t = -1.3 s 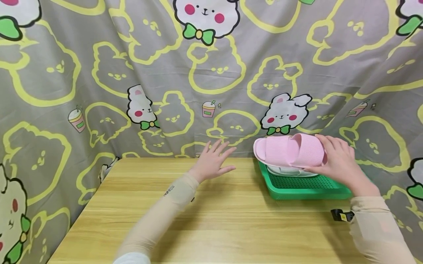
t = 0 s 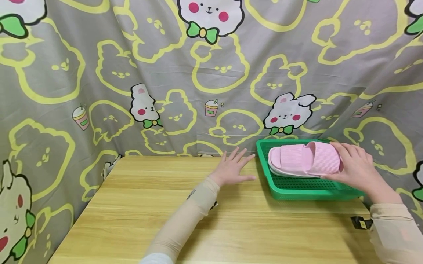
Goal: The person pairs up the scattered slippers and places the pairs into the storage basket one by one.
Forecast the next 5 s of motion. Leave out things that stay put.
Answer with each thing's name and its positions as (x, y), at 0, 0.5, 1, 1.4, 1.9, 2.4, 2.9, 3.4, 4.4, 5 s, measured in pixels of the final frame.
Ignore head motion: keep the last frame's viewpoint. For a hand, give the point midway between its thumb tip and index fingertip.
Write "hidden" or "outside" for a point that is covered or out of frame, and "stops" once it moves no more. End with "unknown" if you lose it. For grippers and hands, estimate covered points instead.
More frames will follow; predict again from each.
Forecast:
pair of pink slippers: (305, 159) (304, 161) (304, 162) (304, 164) (303, 167) (302, 170) (302, 172) (302, 173) (302, 175) (302, 176)
right hand: (330, 162) (329, 164) (328, 164) (327, 165) (324, 168) (321, 170) (319, 172) (319, 173) (318, 174) (312, 170)

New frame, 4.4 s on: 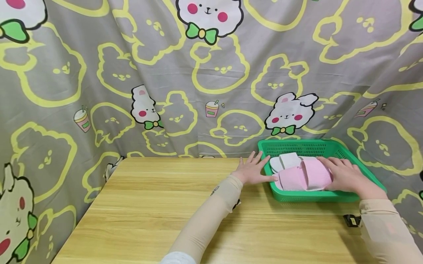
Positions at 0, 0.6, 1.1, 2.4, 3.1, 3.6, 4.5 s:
right hand: (321, 175) (315, 171) (313, 168) (320, 168) stops

